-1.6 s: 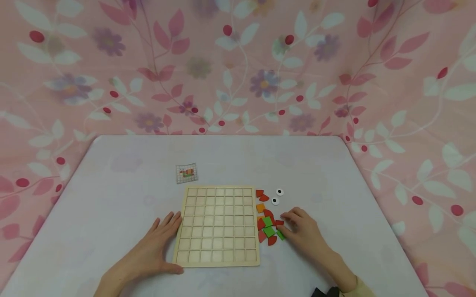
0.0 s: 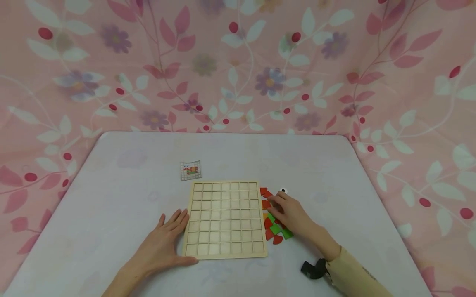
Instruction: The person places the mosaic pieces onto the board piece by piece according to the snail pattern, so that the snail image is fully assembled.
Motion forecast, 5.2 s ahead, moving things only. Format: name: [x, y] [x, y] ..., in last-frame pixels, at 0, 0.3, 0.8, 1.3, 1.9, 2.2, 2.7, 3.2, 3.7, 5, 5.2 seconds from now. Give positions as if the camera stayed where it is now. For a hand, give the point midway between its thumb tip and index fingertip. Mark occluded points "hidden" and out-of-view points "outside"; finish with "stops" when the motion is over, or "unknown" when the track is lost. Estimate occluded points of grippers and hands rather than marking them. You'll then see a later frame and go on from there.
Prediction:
red quarter-circle tile: [269, 205] [266, 204] [263, 202] [253, 201] [248, 201] stops
red quarter-circle tile: [268, 195] [268, 195] hidden hidden hidden hidden hidden [269, 194] [270, 192] [264, 202] [260, 207]
right hand: [265, 209] [261, 208] [258, 206] [248, 205] [244, 205] [244, 204] [252, 200] [267, 194] [265, 195] [260, 206] [255, 211]

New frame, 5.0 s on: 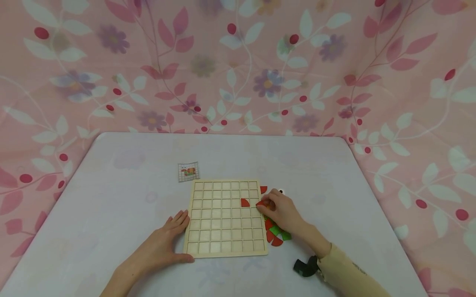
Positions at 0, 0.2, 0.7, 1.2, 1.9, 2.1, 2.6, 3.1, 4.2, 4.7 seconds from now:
red quarter-circle tile: [262, 203] [258, 209] [251, 214] [247, 214] [243, 212] [243, 212] [241, 213] [245, 212] stops
right hand: [258, 208] [253, 213] [247, 217] [244, 215] [244, 212] [244, 213] [237, 216] [242, 215] [265, 206] [268, 207]

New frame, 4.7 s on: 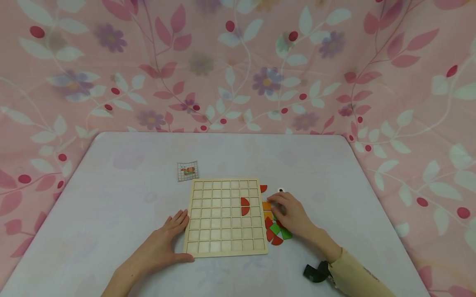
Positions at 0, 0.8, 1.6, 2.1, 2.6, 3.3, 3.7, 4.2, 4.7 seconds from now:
orange square tile: [266, 206] [267, 205] [266, 204] [266, 203] [255, 203] [243, 203] [239, 202] stops
right hand: [268, 207] [266, 208] [265, 208] [265, 207] [254, 207] [242, 204] [237, 204] [235, 204] [239, 204]

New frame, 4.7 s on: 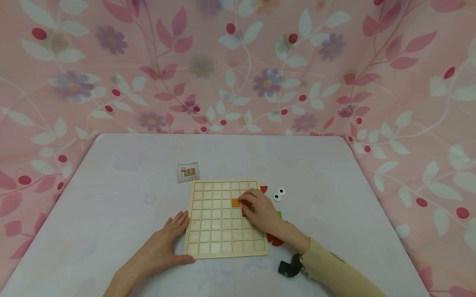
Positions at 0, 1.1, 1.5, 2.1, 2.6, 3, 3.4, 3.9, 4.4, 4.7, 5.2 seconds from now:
orange square tile: [268, 216] [268, 216] [268, 216] [268, 210] [268, 209] [263, 211] [252, 212] [247, 207] [240, 212] [238, 212] [236, 213]
right hand: [239, 205] [269, 218] [268, 219] [267, 213] [267, 214] [262, 215] [251, 215] [246, 209] [239, 215] [236, 215] [234, 214]

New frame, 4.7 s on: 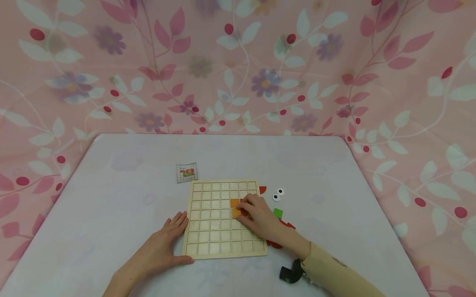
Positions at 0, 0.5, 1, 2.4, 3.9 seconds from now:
red quarter-circle tile: [263, 190] [263, 190] [263, 189] [265, 199] [250, 205]
right hand: [235, 215] [233, 215] [259, 193] [262, 203] [247, 210]

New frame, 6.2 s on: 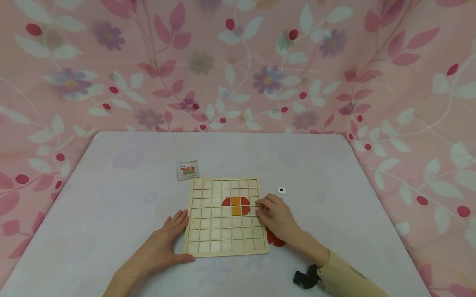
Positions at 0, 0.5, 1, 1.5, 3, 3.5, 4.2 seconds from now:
red quarter-circle tile: [283, 222] [283, 222] [284, 223] [282, 222] [278, 217] [254, 214] [242, 213]
right hand: [255, 210] [281, 228] [286, 229] [279, 228] [274, 222] [251, 218] [238, 216]

